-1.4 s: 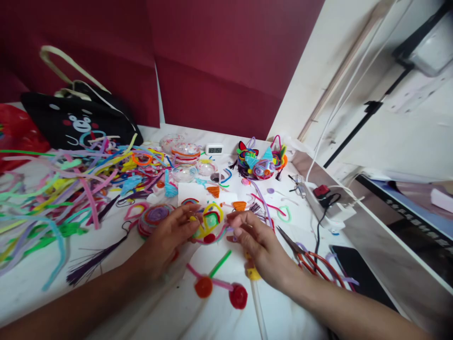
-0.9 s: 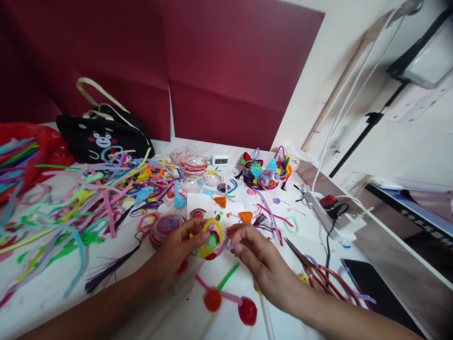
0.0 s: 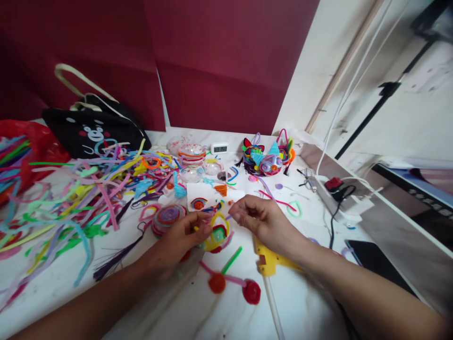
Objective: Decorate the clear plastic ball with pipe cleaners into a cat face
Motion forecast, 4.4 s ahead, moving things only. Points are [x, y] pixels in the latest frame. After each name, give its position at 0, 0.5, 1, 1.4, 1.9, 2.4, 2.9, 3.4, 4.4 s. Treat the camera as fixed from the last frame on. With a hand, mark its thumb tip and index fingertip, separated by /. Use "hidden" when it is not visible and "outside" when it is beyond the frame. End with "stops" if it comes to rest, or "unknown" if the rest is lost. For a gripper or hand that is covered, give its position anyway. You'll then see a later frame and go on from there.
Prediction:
left hand: [216, 225]/[216, 219] [218, 226]/[217, 219] [218, 228]/[214, 225] [218, 229]/[202, 233] [213, 227]/[198, 233] stops
right hand: [234, 216]/[231, 217] [228, 221]/[226, 224] [227, 223]/[222, 227] [225, 225]/[216, 231] [223, 226]/[217, 225] [227, 227]/[215, 229] [226, 232]/[212, 230] [222, 233]/[210, 234] [222, 235]/[212, 231]

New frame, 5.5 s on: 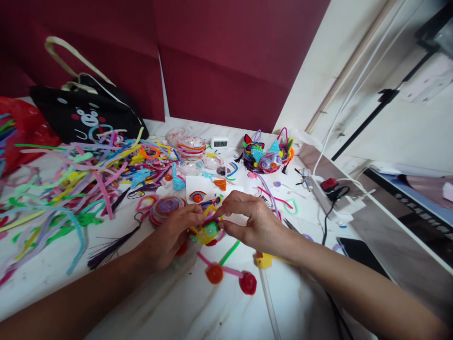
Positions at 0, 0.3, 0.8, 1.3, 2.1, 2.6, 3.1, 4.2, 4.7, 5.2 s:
clear plastic ball decorated with pipe cleaners: [210, 228] [210, 227] [211, 228] [206, 227] [202, 222] [204, 221] [204, 223] [227, 213] [231, 213] [233, 215]
yellow hot glue gun: [264, 258] [264, 258] [264, 258] [264, 258] [264, 258] [262, 242] [258, 240] [294, 239] [292, 248] [287, 247]
left hand: [208, 218]/[199, 220] [208, 223]/[199, 223] [209, 225]/[199, 226] [215, 222]/[200, 221] [212, 220]/[197, 218] [211, 217]/[202, 214] [208, 216]/[204, 215] [234, 209]/[224, 205] [239, 209]/[229, 206] [244, 213]/[223, 208]
right hand: [222, 225]/[213, 220] [223, 224]/[214, 219] [223, 223]/[214, 220] [217, 224]/[208, 224] [259, 233]/[250, 230] [282, 259]/[266, 239] [272, 256]/[264, 242] [289, 257]/[277, 252] [287, 263]/[274, 247] [282, 260]/[267, 241]

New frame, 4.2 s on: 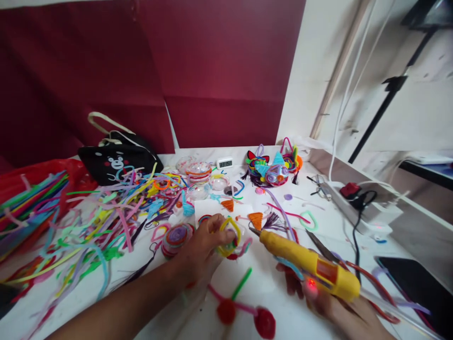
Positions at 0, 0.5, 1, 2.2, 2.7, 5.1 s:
yellow hot glue gun: [311, 264] [311, 276] [302, 276] [298, 274] [298, 274] [300, 268]
left hand: [237, 235]/[228, 230] [241, 235]/[233, 231] [246, 238]/[227, 234] stops
right hand: [307, 289]/[296, 282] [306, 297]/[291, 275] [297, 294]/[280, 268] [294, 292]/[278, 292] [293, 291]/[279, 291] [298, 292]/[308, 310]

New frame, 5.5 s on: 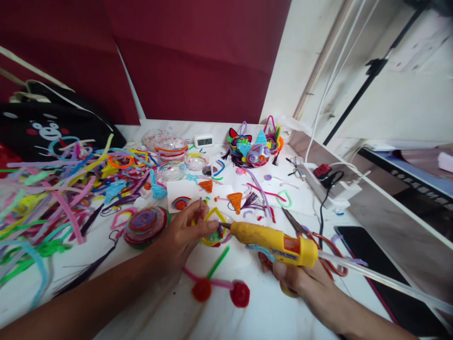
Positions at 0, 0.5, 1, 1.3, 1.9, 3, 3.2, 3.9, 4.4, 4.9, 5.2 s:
yellow hot glue gun: [275, 243] [274, 239] [275, 236] [275, 235] [296, 234] [253, 270] stops
left hand: [219, 222]/[207, 221] [221, 224]/[208, 222] [221, 224]/[210, 221] [220, 224]/[209, 220] [216, 213]/[204, 214] [217, 218]/[197, 221] [216, 219]/[198, 221] [218, 221]/[199, 221] [211, 218]/[202, 217] stops
right hand: [272, 264]/[274, 281] [271, 261]/[269, 273] [274, 257]/[271, 275] [274, 260]/[278, 274] [287, 253]/[280, 251] [219, 227]/[223, 207] [217, 232]/[223, 206] [212, 238]/[226, 204] [215, 230]/[229, 201] [222, 225]/[215, 220] [221, 223]/[215, 221]

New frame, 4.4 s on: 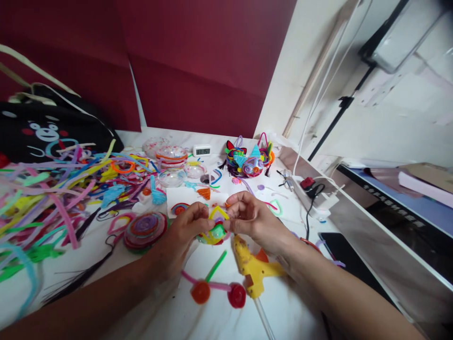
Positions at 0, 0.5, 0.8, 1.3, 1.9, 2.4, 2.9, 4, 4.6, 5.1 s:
left hand: [216, 220]/[207, 220] [217, 222]/[206, 221] [218, 220]/[206, 220] [218, 223]/[209, 219] [219, 225]/[204, 224] [220, 228]/[205, 224] [220, 230]/[205, 224] [222, 224]/[203, 221] stops
right hand: [222, 230]/[232, 206] [225, 227]/[221, 222] [225, 225]/[221, 222] [225, 223]/[221, 221] [228, 225]/[222, 222] [222, 226]/[225, 209] [220, 225]/[225, 207] [223, 220]/[229, 196] [223, 223]/[235, 197] [223, 226]/[231, 199]

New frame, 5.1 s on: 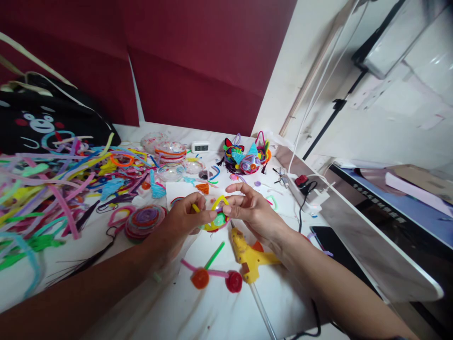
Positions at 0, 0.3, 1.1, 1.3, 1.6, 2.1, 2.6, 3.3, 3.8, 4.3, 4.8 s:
yellow hot glue gun: [248, 256] [248, 256] [245, 254] [245, 254] [268, 243] [281, 227] [279, 226] [278, 224] [277, 221] [274, 217] [273, 217]
left hand: [220, 213]/[200, 212] [217, 211]/[199, 212] [218, 212]/[198, 210] [218, 212]/[198, 210] [217, 210]/[198, 209] [218, 216]/[200, 213] [218, 220]/[200, 216] stops
right hand: [223, 214]/[230, 192] [239, 202]/[241, 193] [261, 263]/[246, 249] [261, 262]/[248, 250] [272, 253]/[266, 241] [275, 248]/[275, 251] [275, 249]/[267, 244] [278, 248]/[267, 243] [279, 244]/[272, 243] [283, 237]/[282, 244] [282, 237]/[286, 245]

